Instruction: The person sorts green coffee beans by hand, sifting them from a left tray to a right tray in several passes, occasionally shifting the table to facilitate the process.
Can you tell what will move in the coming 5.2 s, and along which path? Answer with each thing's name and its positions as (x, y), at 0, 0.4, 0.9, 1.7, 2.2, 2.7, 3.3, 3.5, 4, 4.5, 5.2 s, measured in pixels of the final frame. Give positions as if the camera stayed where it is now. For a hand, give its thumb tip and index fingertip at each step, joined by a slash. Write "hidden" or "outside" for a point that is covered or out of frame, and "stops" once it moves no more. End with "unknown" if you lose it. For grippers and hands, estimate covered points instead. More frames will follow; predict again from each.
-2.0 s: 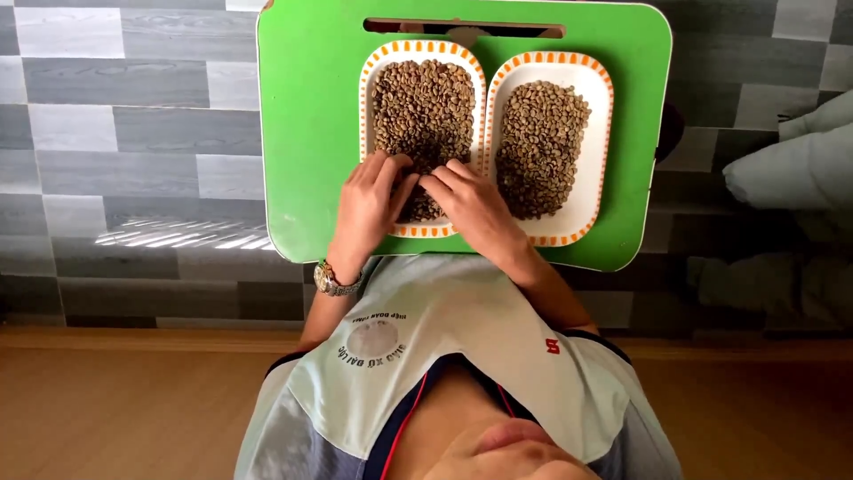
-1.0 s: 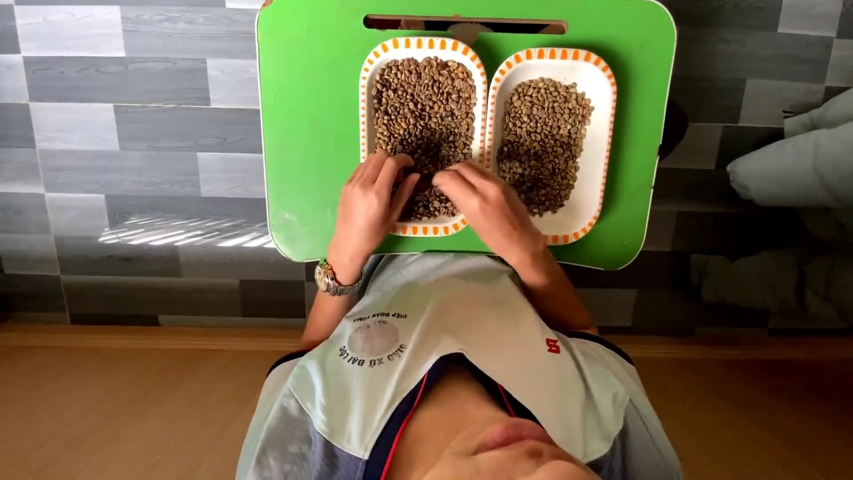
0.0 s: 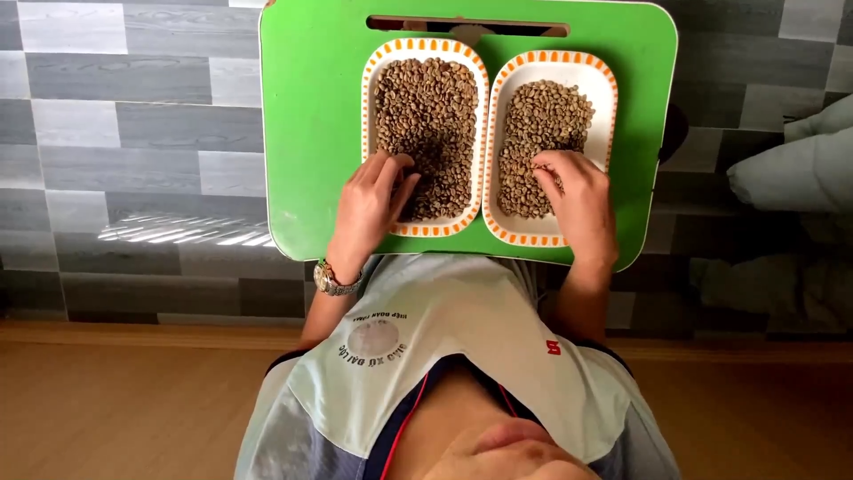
left hand: (417, 175)/(409, 165) (419, 175)/(411, 166) (426, 204)/(410, 190) (421, 197)/(421, 174) (418, 202)/(415, 182) (421, 205)/(417, 184) (418, 204)/(416, 182) (418, 205)/(416, 181) (418, 198)/(419, 178) (424, 197)/(413, 173) (421, 192)/(417, 168)
right hand: (539, 173)/(535, 159) (543, 171)/(535, 158) (534, 169)/(533, 160) (437, 203)/(435, 185) (435, 192)/(432, 189) (434, 193)/(427, 190) (429, 204)/(425, 190) (431, 205)/(425, 191) (427, 193)/(429, 192) (432, 192)/(427, 186) (437, 192)/(429, 184)

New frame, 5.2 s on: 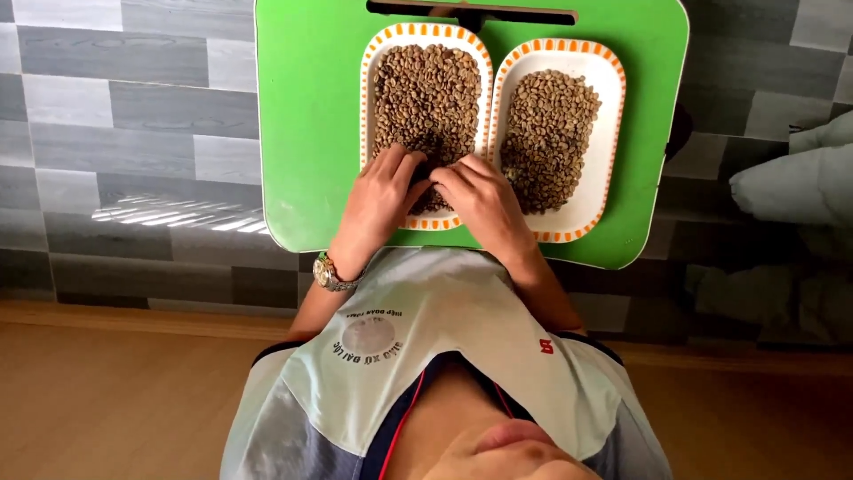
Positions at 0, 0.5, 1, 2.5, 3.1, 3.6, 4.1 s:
left hand: (426, 183)/(422, 158) (425, 163)/(419, 148) (429, 162)/(425, 156) (438, 174)/(425, 166) (422, 160)/(425, 145) (427, 173)/(430, 148) (428, 172)/(429, 151)
right hand: (441, 183)/(433, 175) (444, 163)/(431, 147) (439, 166)/(437, 157) (476, 150)/(480, 130) (441, 168)/(429, 158) (433, 164)/(423, 168) (439, 168)/(425, 161)

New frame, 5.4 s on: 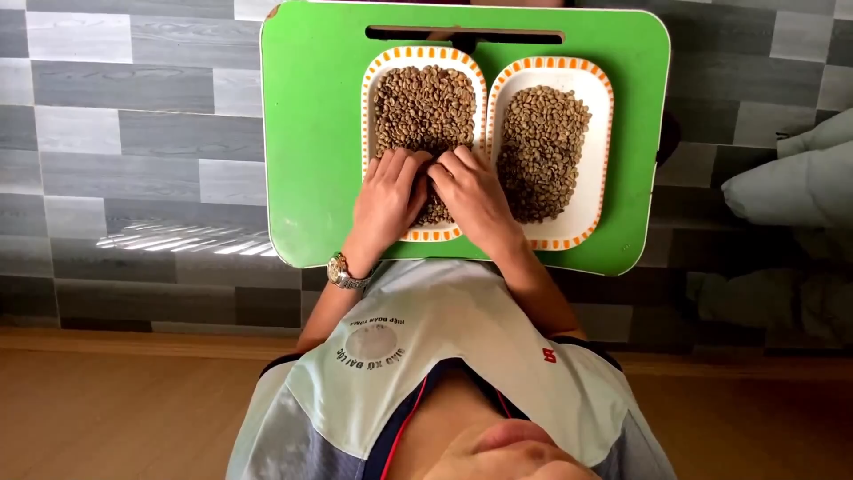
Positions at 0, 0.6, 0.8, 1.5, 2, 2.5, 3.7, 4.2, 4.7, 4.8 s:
pinch of green coffee beans: hidden hidden hidden (434, 175) (536, 158) hidden hidden hidden hidden hidden
left hand: (424, 177)/(429, 156) (422, 182)/(428, 163) (422, 182)/(428, 162) (422, 179)/(430, 163) (423, 176)/(429, 164) (416, 155)/(415, 123) (429, 190)/(442, 176) (428, 194)/(444, 179) (430, 189)/(433, 175) (430, 190)/(433, 176)
right hand: (434, 180)/(432, 172) (434, 178)/(433, 177) (434, 181)/(435, 178) (442, 178)/(436, 176) (536, 158)/(534, 160) (512, 172)/(516, 163) (452, 188)/(453, 170) (442, 191)/(444, 178) stops

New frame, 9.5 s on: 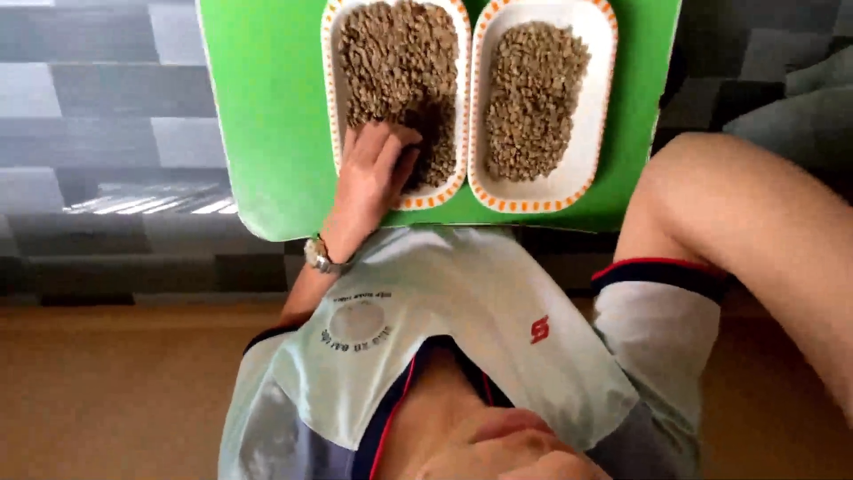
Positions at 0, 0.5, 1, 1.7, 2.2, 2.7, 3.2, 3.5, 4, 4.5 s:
pinch of green coffee beans: hidden hidden hidden hidden (416, 172) (501, 132) (511, 120) hidden hidden hidden
left hand: (418, 144)/(420, 140) (416, 145)/(418, 140) (417, 150)/(419, 146) (415, 172)/(404, 165) (420, 174)/(417, 162) (398, 132)/(379, 105) (405, 124)/(403, 115) (405, 124)/(402, 122) (404, 155)/(396, 151) (406, 153)/(401, 152)

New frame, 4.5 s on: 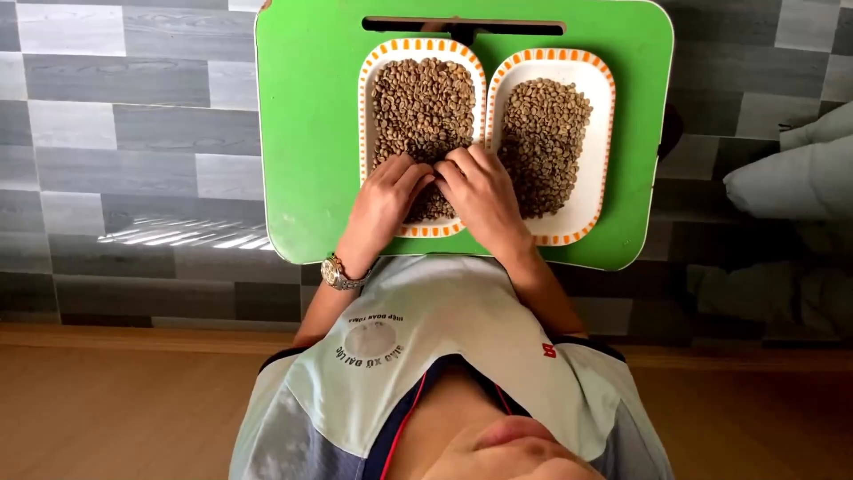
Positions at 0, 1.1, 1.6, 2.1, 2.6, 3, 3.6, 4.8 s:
pinch of green coffee beans: hidden hidden (441, 172) (524, 149) hidden hidden hidden hidden
left hand: (431, 176)/(426, 176) (424, 170)/(426, 161) (430, 174)/(431, 161) (418, 147)/(433, 143) (434, 170)/(421, 150) (429, 167)/(426, 156) (429, 170)/(426, 165) (429, 174)/(428, 169)
right hand: (439, 180)/(439, 168) (441, 176)/(438, 171) (450, 175)/(445, 172) (527, 152)/(523, 148) (527, 148)/(525, 145) (446, 172)/(446, 153) (441, 174)/(438, 160) (441, 172)/(437, 167)

